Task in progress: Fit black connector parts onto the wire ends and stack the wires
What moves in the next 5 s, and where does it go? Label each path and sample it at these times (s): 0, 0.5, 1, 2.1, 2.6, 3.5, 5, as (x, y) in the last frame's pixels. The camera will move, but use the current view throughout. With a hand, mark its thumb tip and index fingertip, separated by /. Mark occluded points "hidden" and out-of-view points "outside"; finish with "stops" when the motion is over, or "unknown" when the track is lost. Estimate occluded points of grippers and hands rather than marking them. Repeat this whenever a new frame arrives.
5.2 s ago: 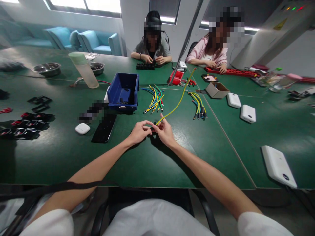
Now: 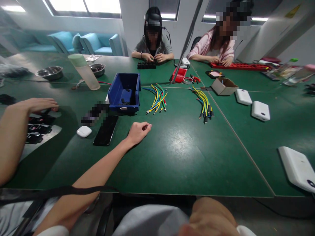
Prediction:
yellow wire with ring terminal: hidden hidden hidden (161, 103) (161, 103) (162, 102) (171, 108)
left hand: (152, 126)/(152, 129) (152, 127)/(152, 129) (143, 119)/(144, 117) unknown

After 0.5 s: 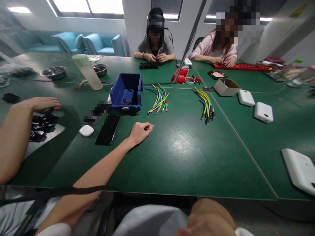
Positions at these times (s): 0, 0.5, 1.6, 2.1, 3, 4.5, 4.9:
yellow wire with ring terminal: hidden hidden (162, 103) (162, 103) (163, 102) (172, 109) (173, 110)
left hand: (153, 127)/(153, 130) (144, 119)/(145, 118) unknown

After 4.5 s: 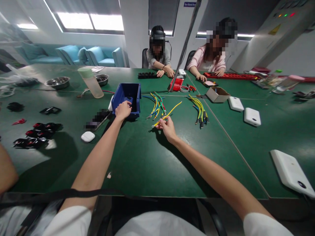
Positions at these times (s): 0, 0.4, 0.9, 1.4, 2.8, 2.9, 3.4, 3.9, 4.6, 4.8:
yellow wire with ring terminal: (168, 115) (169, 116) (171, 113) (174, 115) (174, 114) (174, 114) (175, 113) (171, 114) stops
black connector sleeve: hidden hidden hidden hidden (140, 118) (142, 120) (144, 129) (147, 131) (152, 133) (151, 133)
left hand: (130, 107)/(131, 105) (131, 106)/(132, 104) (130, 104)/(130, 102) (131, 111)/(134, 109) (144, 118)/(141, 117) (148, 122)/(144, 121) (150, 129)/(146, 131) (152, 132)/(151, 130) (155, 136)/(153, 132) (153, 134)/(154, 133)

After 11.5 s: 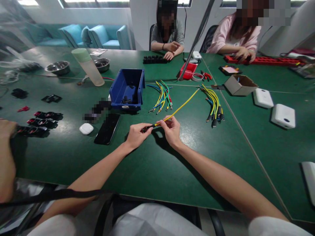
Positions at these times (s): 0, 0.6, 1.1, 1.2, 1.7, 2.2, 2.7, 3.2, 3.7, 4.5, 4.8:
black connector sleeve: (148, 127) (151, 126) (153, 126) stops

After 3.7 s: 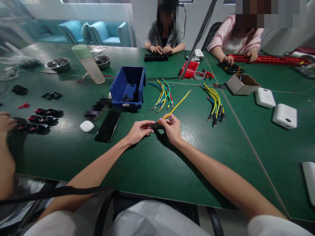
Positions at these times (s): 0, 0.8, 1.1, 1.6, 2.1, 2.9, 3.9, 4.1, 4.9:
yellow wire with ring terminal: (172, 111) (171, 110) (171, 111) (171, 110) (172, 111) (171, 111) (176, 104) (174, 109) (179, 107)

